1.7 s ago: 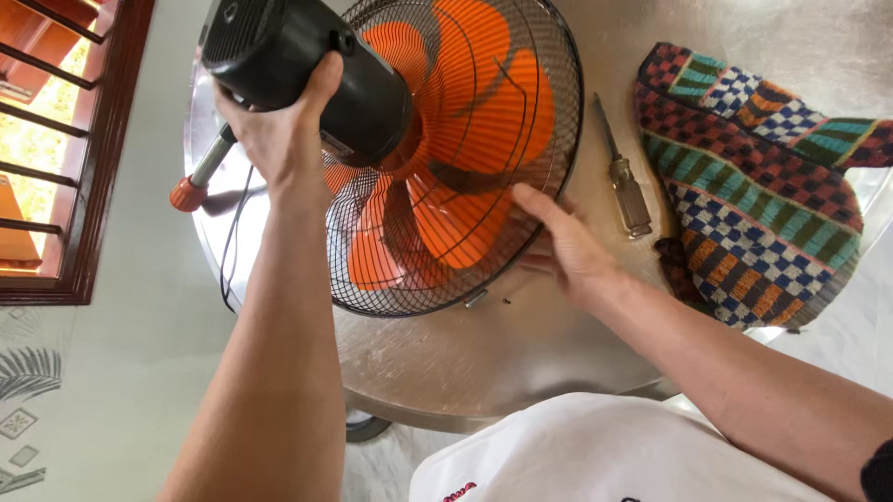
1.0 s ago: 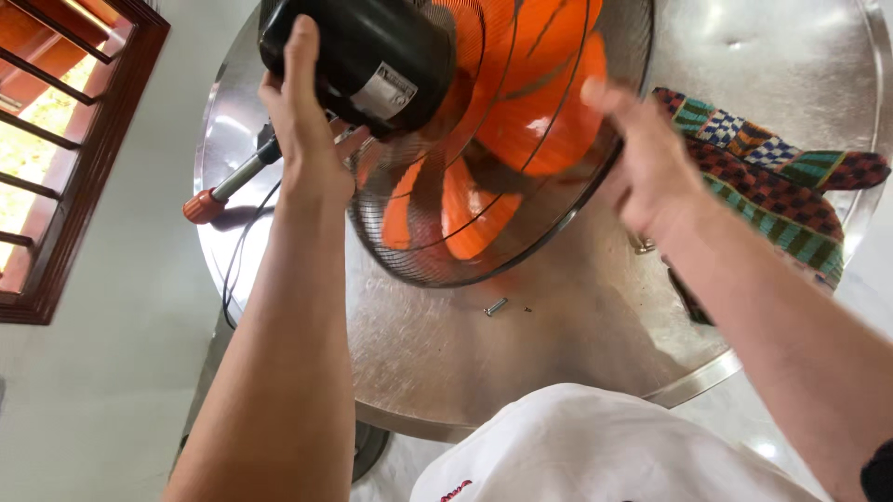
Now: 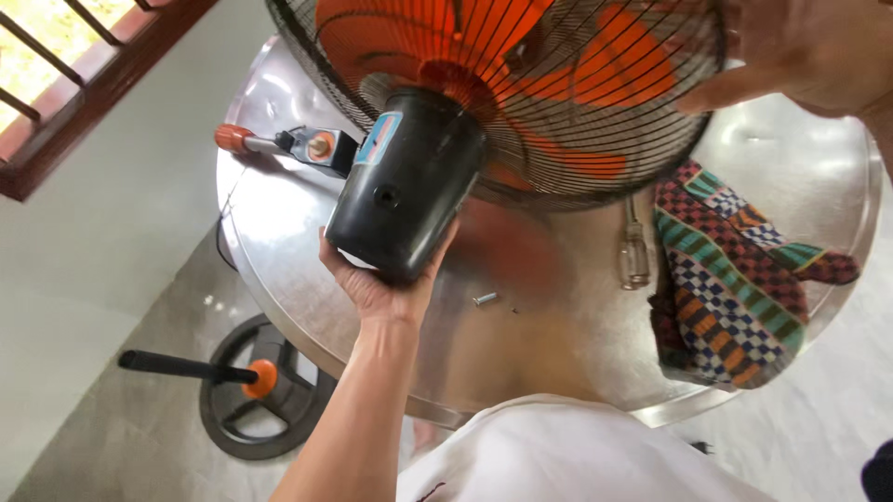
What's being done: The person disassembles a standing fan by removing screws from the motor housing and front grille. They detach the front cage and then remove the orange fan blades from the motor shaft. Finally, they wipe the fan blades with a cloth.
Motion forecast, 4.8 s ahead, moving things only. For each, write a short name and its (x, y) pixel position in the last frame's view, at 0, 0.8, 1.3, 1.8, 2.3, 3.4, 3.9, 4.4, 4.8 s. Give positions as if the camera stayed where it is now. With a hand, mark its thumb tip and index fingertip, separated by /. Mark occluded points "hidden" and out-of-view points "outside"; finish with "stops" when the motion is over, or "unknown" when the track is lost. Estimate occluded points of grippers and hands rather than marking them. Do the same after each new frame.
fan head with orange blades, wire cage and black motor: (460, 91) (438, 110) (433, 129) (416, 128) (398, 113) (413, 108) (383, 118) (387, 136) (389, 140)
left hand: (317, 228)/(373, 184) (405, 221)/(416, 211) (358, 201)/(382, 184) (306, 118)/(268, 130) (370, 105)/(240, 124) (422, 130)/(262, 119) (305, 128)/(217, 111) (200, 60)/(192, 78) (254, 90)/(192, 98)
right hand: (675, 94)/outside (585, 142)/outside (523, 174)/(546, 15) (494, 121)/(515, 88) (442, 120)/(467, 67) (522, 165)/(534, 26) (525, 179)/(532, 73) (563, 184)/(578, 135) (579, 176)/(563, 214)

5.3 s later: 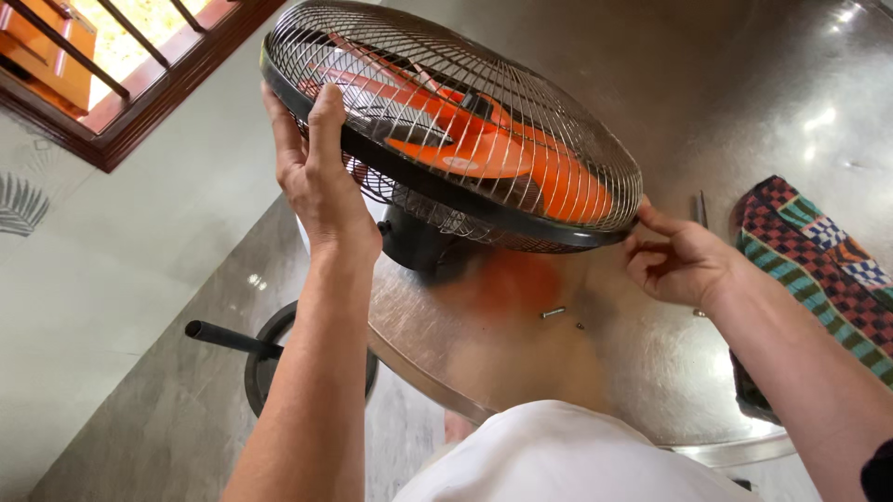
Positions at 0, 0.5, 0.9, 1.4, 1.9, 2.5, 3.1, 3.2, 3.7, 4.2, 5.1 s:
fan head with orange blades, wire cage and black motor: (449, 146) (470, 148) (549, 147) (573, 157) (545, 137) (481, 140) (465, 122) (463, 122) (485, 119) (515, 151) (520, 152)
left hand: (333, 100)/(268, 79) (388, 105)/(303, 84) (522, 214)/(465, 163) (415, 76)/(468, 76) (427, 34)/(430, 13) (403, 31)/(405, 6) (370, 59)/(384, 36) (383, 96)/(405, 74) (447, 190)/(416, 137) (486, 199)/(446, 144) (485, 194)/(448, 139)
right hand: (643, 206)/(632, 220) (685, 150)/(665, 194) (763, 106)/(761, 129) (766, 202)/(722, 209) (668, 230)/(680, 222) (522, 107)/(581, 52) (420, 114)/outside (425, 110)/(402, 51) (439, 213)/(438, 190) (450, 231)/(477, 189) (482, 193)/(479, 154)

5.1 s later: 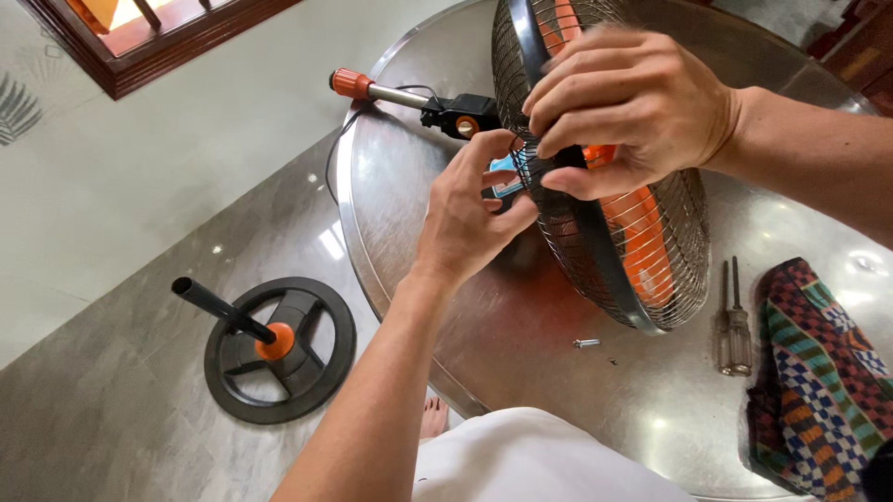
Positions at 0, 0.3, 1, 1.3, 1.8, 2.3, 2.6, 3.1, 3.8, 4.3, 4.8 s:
fan head with orange blades, wire cage and black motor: (586, 160) (586, 159) (590, 168) (581, 146) (565, 117) (565, 120) (557, 119) (564, 107) (570, 106) (575, 108) (562, 114)
left hand: (534, 196)/(514, 136) (538, 199)/(515, 134) (538, 199)/(519, 141) (517, 149)/(497, 90) (562, 185)/(521, 114) (565, 165)/(525, 96) (598, 218)/(548, 135) (598, 180)/(533, 98) (583, 167)/(520, 81) (572, 154)/(508, 71) (561, 169)/(495, 84)
right hand: (548, 185)/(554, 149) (556, 213)/(568, 170) (556, 219)/(570, 171) (599, 192)/(582, 121) (580, 192)/(660, 111) (609, 193)/(672, 99) (625, 220)/(689, 124) (620, 185)/(670, 90) (649, 207)/(688, 106) (657, 229)/(692, 117) (657, 244)/(683, 141)

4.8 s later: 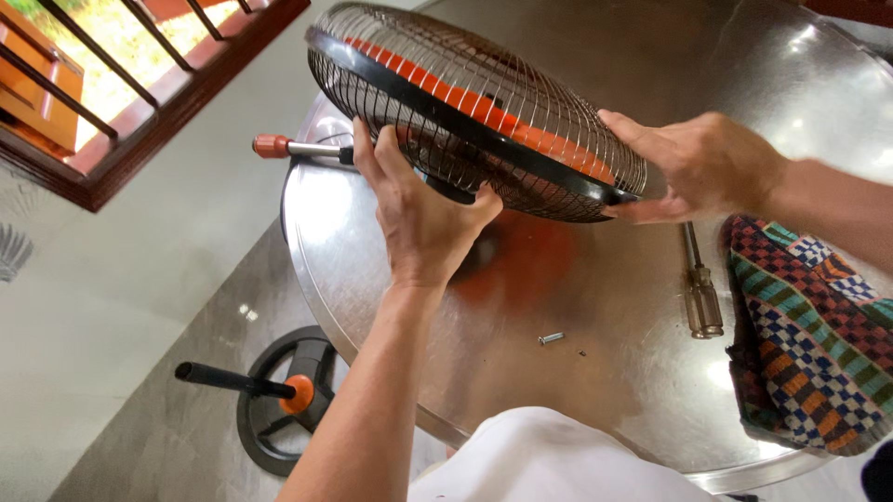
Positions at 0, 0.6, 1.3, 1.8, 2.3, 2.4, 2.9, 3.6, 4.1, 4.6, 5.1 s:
fan head with orange blades, wire cage and black motor: (472, 128) (460, 146) (412, 174) (441, 185) (433, 197) (432, 182) (474, 153) (518, 120) (499, 119) (512, 114) (522, 114)
left hand: (487, 185)/(390, 127) (375, 99)/(327, 91) (309, 86)/(249, 104) (336, 146)/(268, 140) (350, 120)/(292, 91) (336, 129)/(305, 92) (357, 47)/(400, 67) (362, 31)/(352, 56) (522, 155)/(527, 56) (528, 103)/(520, 20) (528, 104)/(528, 9)
right hand: (615, 221)/(608, 110) (625, 171)/(625, 160) (522, 190)/(549, 198) unknown

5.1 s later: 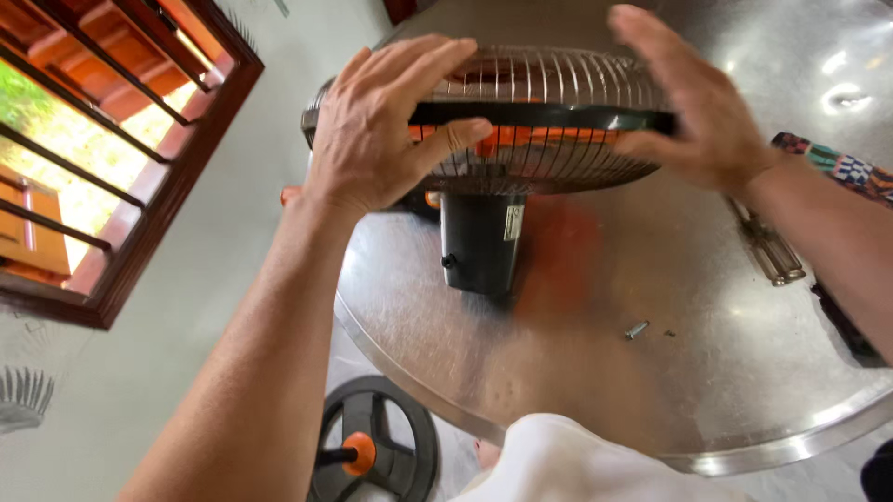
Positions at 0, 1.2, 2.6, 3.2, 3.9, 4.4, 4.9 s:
fan head with orange blades, wire cage and black motor: (486, 139) (536, 79) (584, 130) (502, 92) (496, 79) (511, 98) (535, 128)
left hand: (489, 130)/(461, 38) (419, 112)/(360, 113) (407, 201)/(419, 212) (523, 127)/(438, 39) (518, 129)/(442, 49) (501, 39)/outside (474, 91)/(472, 72)
right hand: (618, 142)/(617, 35) (715, 4)/(720, 67) (749, 179)/(735, 207) (593, 137)/outside (548, 121)/(584, 10) (605, 91)/outside (737, 32)/outside

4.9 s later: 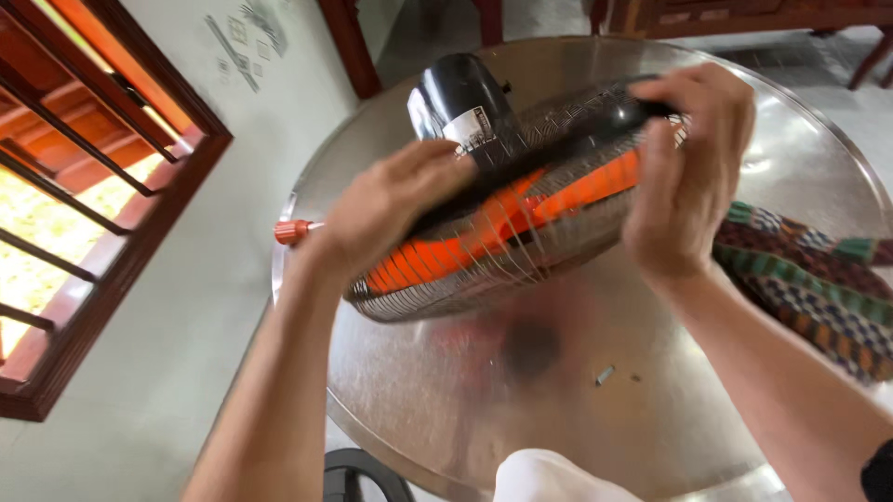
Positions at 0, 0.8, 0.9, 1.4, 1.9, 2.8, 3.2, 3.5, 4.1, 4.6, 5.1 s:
fan head with orange blades, wire cage and black motor: (509, 195) (568, 298) (576, 297) (555, 298) (544, 295) (548, 307) (553, 310) (550, 315) (549, 313) (544, 309) (582, 306)
left hand: (457, 167)/(448, 148) (638, 434)/(631, 329) (638, 423)/(632, 324) (660, 433)/(682, 380) (656, 421)/(697, 383) (637, 446)/(692, 382) (632, 447)/(693, 395) (667, 442)/(693, 410) (609, 454)/(657, 426) (668, 414)/(670, 364) (718, 397)/(693, 327)
right hand: (659, 124)/(661, 95) (732, 380)/(690, 364) (730, 381)/(689, 367) (695, 409)/(648, 408) (662, 395)/(649, 391) (732, 383)/(670, 364) (728, 378)/(678, 376) (706, 372)/(727, 384) (748, 398)/(700, 402) (684, 391)/(690, 392) (717, 312)/(748, 287)

